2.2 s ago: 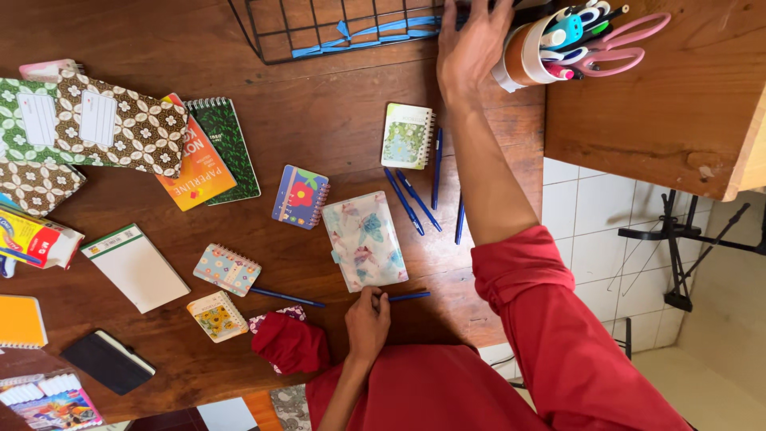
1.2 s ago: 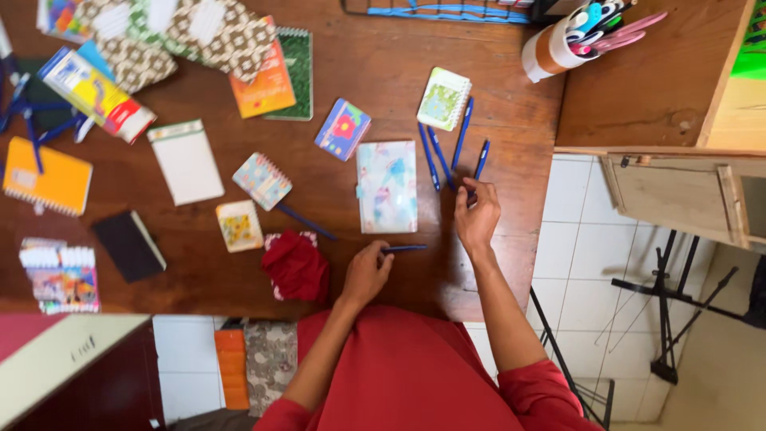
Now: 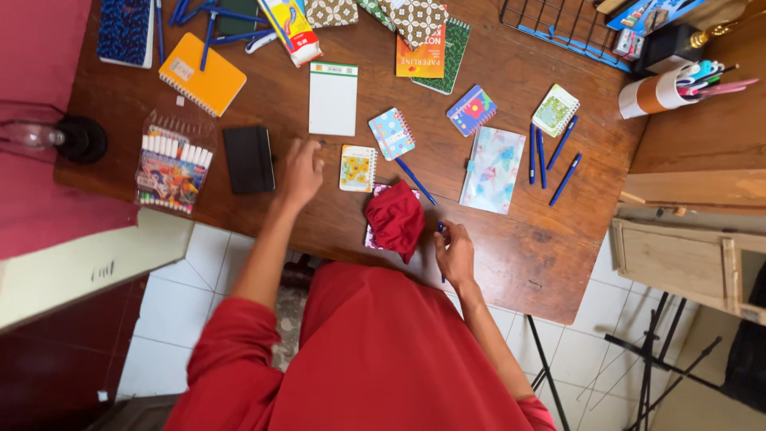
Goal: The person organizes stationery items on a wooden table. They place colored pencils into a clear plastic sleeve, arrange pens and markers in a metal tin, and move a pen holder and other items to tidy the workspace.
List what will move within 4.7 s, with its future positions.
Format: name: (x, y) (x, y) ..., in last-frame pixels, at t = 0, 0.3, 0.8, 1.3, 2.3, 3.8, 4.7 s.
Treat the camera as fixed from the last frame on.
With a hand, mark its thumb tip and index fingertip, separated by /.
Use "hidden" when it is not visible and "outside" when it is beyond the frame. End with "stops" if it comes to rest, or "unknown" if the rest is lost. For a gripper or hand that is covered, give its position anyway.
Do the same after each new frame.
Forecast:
yellow and red pen box: (288, 26) (288, 26) outside (342, 133) (254, 187) (233, 184) (446, 220)
blue ballpoint pen: (443, 245) (426, 247) (449, 253) (425, 210) (325, 203) hidden hidden
left hand: (319, 161)/(317, 147) (299, 90)/(308, 57) (314, 40)/(328, 6) (347, 153)/(340, 108) (266, 203)/(245, 161) (231, 186)/(238, 169) (448, 226)/(452, 206)
right hand: (436, 234)/(441, 222) (418, 242)/(423, 231) (438, 245)/(445, 237) (406, 206)/(415, 195) (265, 163)/(269, 151) (268, 57)/(273, 54) outside

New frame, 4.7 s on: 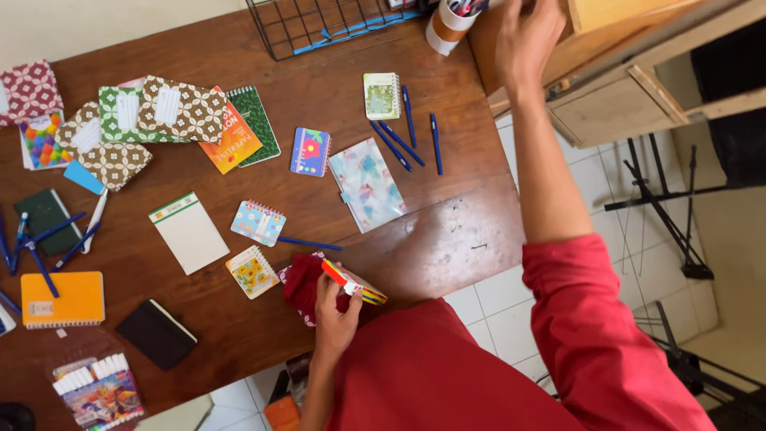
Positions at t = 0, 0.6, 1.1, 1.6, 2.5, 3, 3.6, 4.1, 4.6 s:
yellow and red pen box: (353, 283) (376, 248) (378, 252) (391, 262) (361, 289) (335, 318) (299, 350) (297, 375) (303, 387)
blue ballpoint pen: (436, 144) (436, 144) (436, 144) (447, 144) (419, 273) (369, 282) (362, 353) (337, 350) (358, 316)
left hand: (356, 290)/(346, 271) (383, 258)/(371, 241) (387, 260)/(376, 245) (407, 271)/(383, 244) (380, 300)/(337, 268) (358, 332)/(306, 312) (322, 358)/(270, 346) (320, 381)/(279, 356) (324, 396)/(289, 363)

